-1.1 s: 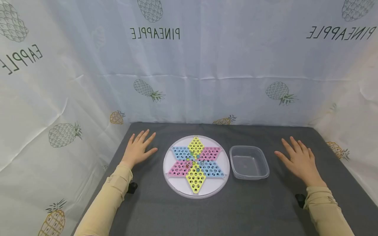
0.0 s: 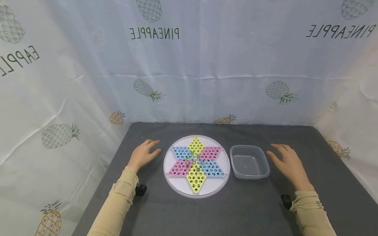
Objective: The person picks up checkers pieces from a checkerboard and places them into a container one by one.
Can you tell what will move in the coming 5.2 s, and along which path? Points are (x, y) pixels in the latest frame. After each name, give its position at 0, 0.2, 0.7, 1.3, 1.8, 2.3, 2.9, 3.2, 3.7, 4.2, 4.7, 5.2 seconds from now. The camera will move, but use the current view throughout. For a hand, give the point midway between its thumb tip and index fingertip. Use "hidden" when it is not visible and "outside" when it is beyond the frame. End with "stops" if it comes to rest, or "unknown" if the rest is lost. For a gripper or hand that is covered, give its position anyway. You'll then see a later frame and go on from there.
left hand: (158, 147) (160, 147) (162, 149) (166, 151) (168, 152) stops
right hand: (272, 150) (270, 151) (264, 152) (251, 151) (239, 149) (225, 152) (209, 159) (204, 162) (198, 169) stops

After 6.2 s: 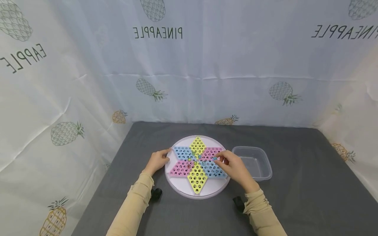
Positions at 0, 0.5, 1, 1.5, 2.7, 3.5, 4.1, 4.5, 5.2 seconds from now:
blue glass marble: (214, 159) (229, 155) (239, 156) (238, 162) (237, 162) stops
right hand: (216, 162) (230, 158) (242, 158) (241, 163) (238, 165) (239, 158) (236, 155) (232, 154) (219, 158)

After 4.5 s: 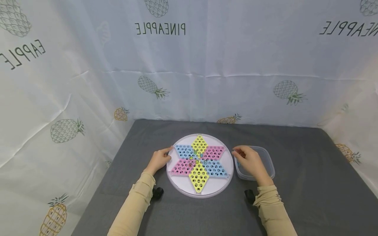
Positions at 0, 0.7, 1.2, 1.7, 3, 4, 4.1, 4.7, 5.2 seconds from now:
blue glass marble: (205, 163) (205, 163) (205, 163) (205, 163) (205, 162) (210, 158) (211, 158) (220, 156) (230, 153)
right hand: (234, 153) (221, 157) (210, 161) (206, 163) (206, 164) (209, 162) (210, 161) (220, 160) (231, 156)

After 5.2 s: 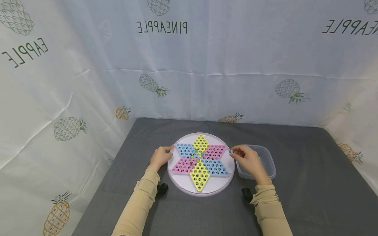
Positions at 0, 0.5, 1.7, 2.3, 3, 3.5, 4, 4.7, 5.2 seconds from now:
blue glass marble: (231, 152) (239, 152) (240, 157) stops
right hand: (232, 155) (240, 154) (242, 157) (242, 157) (240, 151) (234, 148) (217, 149) (202, 151) (202, 153)

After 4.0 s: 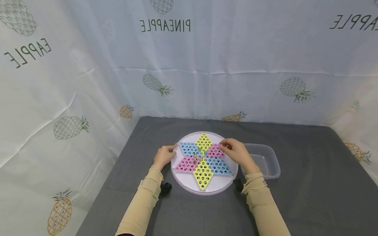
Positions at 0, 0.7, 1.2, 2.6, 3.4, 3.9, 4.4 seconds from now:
blue glass marble: (206, 153) (206, 153) (206, 153) (206, 152) (209, 150) (213, 150) (220, 150)
right hand: (221, 148) (206, 151) (205, 152) (204, 155) (208, 152) (213, 151) (221, 152)

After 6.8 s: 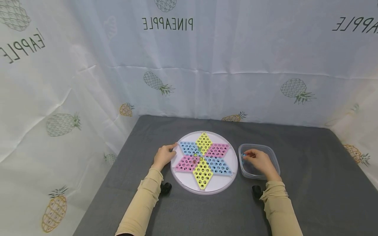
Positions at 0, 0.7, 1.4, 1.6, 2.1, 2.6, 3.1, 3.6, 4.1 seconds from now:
right hand: (246, 157) (245, 158) (247, 154) (246, 151) (240, 147) (224, 149) (211, 152) (204, 155) (200, 159)

